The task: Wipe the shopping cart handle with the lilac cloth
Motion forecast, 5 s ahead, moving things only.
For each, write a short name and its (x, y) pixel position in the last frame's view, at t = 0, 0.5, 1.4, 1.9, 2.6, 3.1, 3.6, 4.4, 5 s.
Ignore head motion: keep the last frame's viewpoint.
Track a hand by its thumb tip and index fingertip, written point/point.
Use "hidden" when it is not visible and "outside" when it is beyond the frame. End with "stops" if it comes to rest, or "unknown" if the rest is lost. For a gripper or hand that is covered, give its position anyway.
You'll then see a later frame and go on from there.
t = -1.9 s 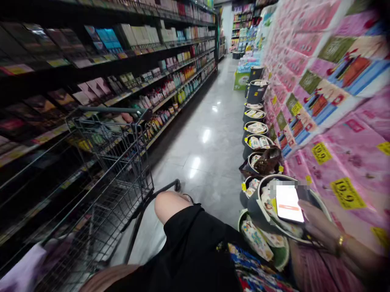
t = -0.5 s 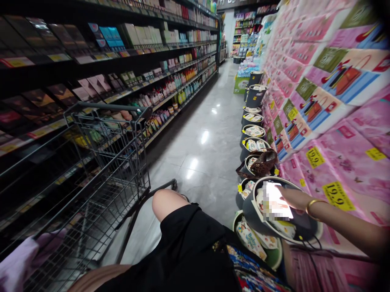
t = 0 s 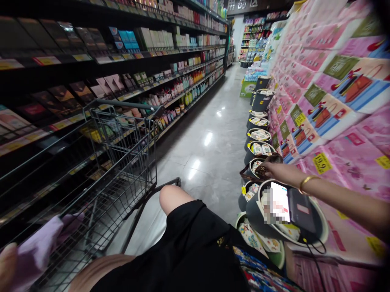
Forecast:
lilac cloth: hidden (35, 258) outside (3, 281) outside (16, 266) (12, 256) outside (13, 271)
grey wire shopping cart: (102, 185) (102, 185) (117, 172) (115, 172) (118, 170) (119, 168) stops
right hand: (259, 169)/(258, 162) (43, 254)/(18, 225) outside (18, 267)/outside outside (23, 265)/outside (24, 270)/outside outside (14, 278)/outside

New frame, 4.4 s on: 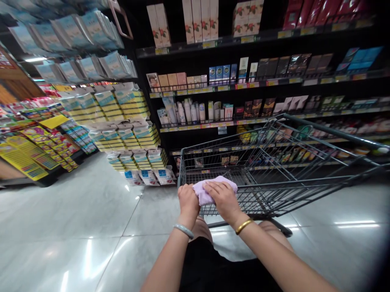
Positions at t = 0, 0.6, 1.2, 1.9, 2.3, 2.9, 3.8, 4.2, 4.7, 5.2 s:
lilac cloth: (213, 189) (217, 190) (229, 190) (230, 186) (239, 186) (239, 186) (255, 185) (241, 186) (244, 187) (261, 185)
left hand: (199, 189)/(200, 193) (200, 184)/(199, 191) (201, 182)/(199, 189) (213, 180)/(209, 185) (212, 179)/(207, 185) (220, 177)/(215, 181) (220, 175)/(213, 183) (217, 177)/(212, 181) (226, 175)/(220, 180) (233, 176)/(222, 184)
right hand: (212, 191)/(204, 185) (216, 194)/(209, 191) (224, 193)/(221, 192) (226, 192)/(223, 191) (235, 191)/(231, 189) (237, 189)/(232, 190) (250, 189)/(247, 188) (240, 191)/(237, 190) (239, 191)/(235, 191) (257, 192)/(250, 192)

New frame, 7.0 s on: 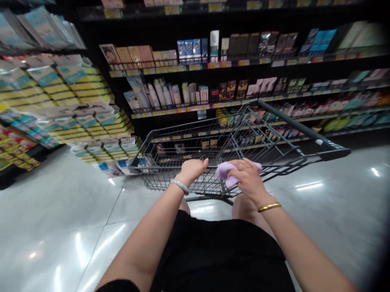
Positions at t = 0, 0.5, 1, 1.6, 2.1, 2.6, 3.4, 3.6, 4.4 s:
lilac cloth: (233, 171) (247, 169) (261, 164) (248, 175) (253, 176) (265, 173) (267, 170) (274, 162) (252, 176)
left hand: (209, 159)/(202, 169) (230, 159)/(219, 169) (228, 159)/(217, 168) (228, 158)/(218, 168) (227, 159)/(217, 168) (227, 158)/(217, 169) (233, 159)/(221, 166) (248, 163)/(238, 166) (248, 163)/(239, 165)
right hand: (239, 175)/(229, 175) (246, 174)/(236, 172) (261, 174)/(249, 169) (248, 180)/(240, 176) (260, 178)/(252, 173) (274, 173)/(266, 169) (274, 172)/(266, 168) (275, 170)/(269, 164) (253, 180)/(247, 176)

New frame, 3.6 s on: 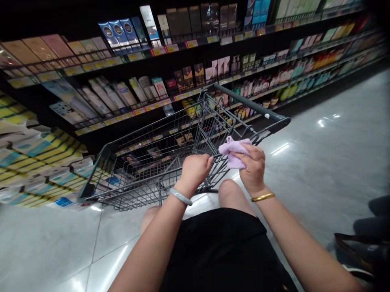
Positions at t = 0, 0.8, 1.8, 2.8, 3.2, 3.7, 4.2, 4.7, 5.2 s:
lilac cloth: (235, 152) (220, 169) (195, 183) (173, 185) (169, 183) (181, 182) (180, 176) (172, 179) (179, 182)
grey wire shopping cart: (182, 148) (183, 147) (183, 148) (179, 150) (181, 147) (178, 147) (179, 148) (182, 144) (188, 144)
left hand: (212, 159)/(205, 164) (212, 159)/(207, 162) (183, 170)/(184, 167) (156, 177)/(161, 176) (158, 178)/(163, 177) (173, 170)/(175, 172) (161, 174)/(164, 170) (162, 175)/(161, 178) (170, 173)/(171, 173)
right hand: (237, 159)/(230, 155) (222, 173)/(216, 171) (198, 182)/(193, 183) (176, 188)/(170, 187) (172, 187)/(167, 186) (185, 181)/(179, 182) (186, 178)/(177, 177) (178, 183)/(170, 182) (185, 183)/(177, 183)

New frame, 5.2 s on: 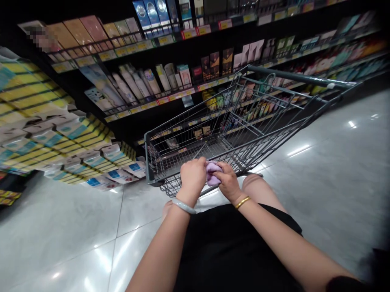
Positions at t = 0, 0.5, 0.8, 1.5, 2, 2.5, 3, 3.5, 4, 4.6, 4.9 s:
lilac cloth: (213, 173) (199, 179) (187, 180) (172, 199) (179, 199) (190, 192) (203, 181) (213, 174) (218, 164) (220, 155) (221, 154)
grey wire shopping cart: (225, 134) (230, 135) (227, 135) (217, 136) (217, 137) (223, 133) (228, 130) (229, 132) (230, 133) (224, 137) (225, 141)
left hand: (205, 164)/(205, 163) (176, 171)/(178, 168) (173, 173)/(176, 168) (163, 178)/(168, 175) (164, 179)/(168, 172) (178, 172)/(181, 168) (197, 167)/(197, 162) (208, 161)/(205, 157) (207, 162)/(205, 158) (205, 163)/(203, 159) (202, 164)/(205, 162)
right hand: (218, 175)/(210, 174) (204, 179)/(196, 178) (191, 181)/(186, 181) (172, 199)/(169, 198) (181, 201)/(177, 200) (192, 193)/(190, 192) (204, 182)/(201, 182) (214, 174)/(209, 172) (222, 167)/(216, 166) (226, 158)/(217, 154) (226, 156)/(219, 156)

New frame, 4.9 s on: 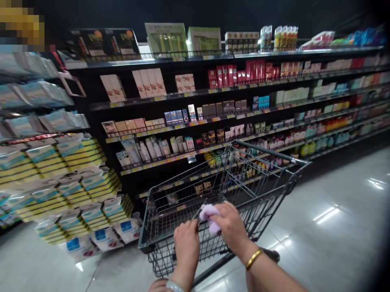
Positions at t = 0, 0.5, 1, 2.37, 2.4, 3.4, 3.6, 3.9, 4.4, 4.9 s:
lilac cloth: (211, 217) (219, 218) (243, 210) (254, 272) (258, 264) (270, 276) (271, 279) (289, 285) outside (271, 287)
grey wire shopping cart: (216, 203) (219, 205) (226, 202) (232, 205) (232, 205) (224, 212) (224, 212) (231, 218) (229, 222) (221, 220)
left hand: (194, 227)/(198, 225) (203, 228)/(206, 232) (225, 237)/(230, 232) (245, 284)/(235, 280) (246, 283)/(235, 280) (233, 274)/(232, 275) (228, 273)/(224, 281) (253, 289)/outside outside outside
right hand: (214, 219)/(208, 218) (225, 221)/(215, 218) (249, 218)/(237, 215) (271, 287)/(247, 268) (272, 283)/(249, 262) outside/(257, 267) outside/(251, 272) outside/(274, 280) outside outside/(247, 282)

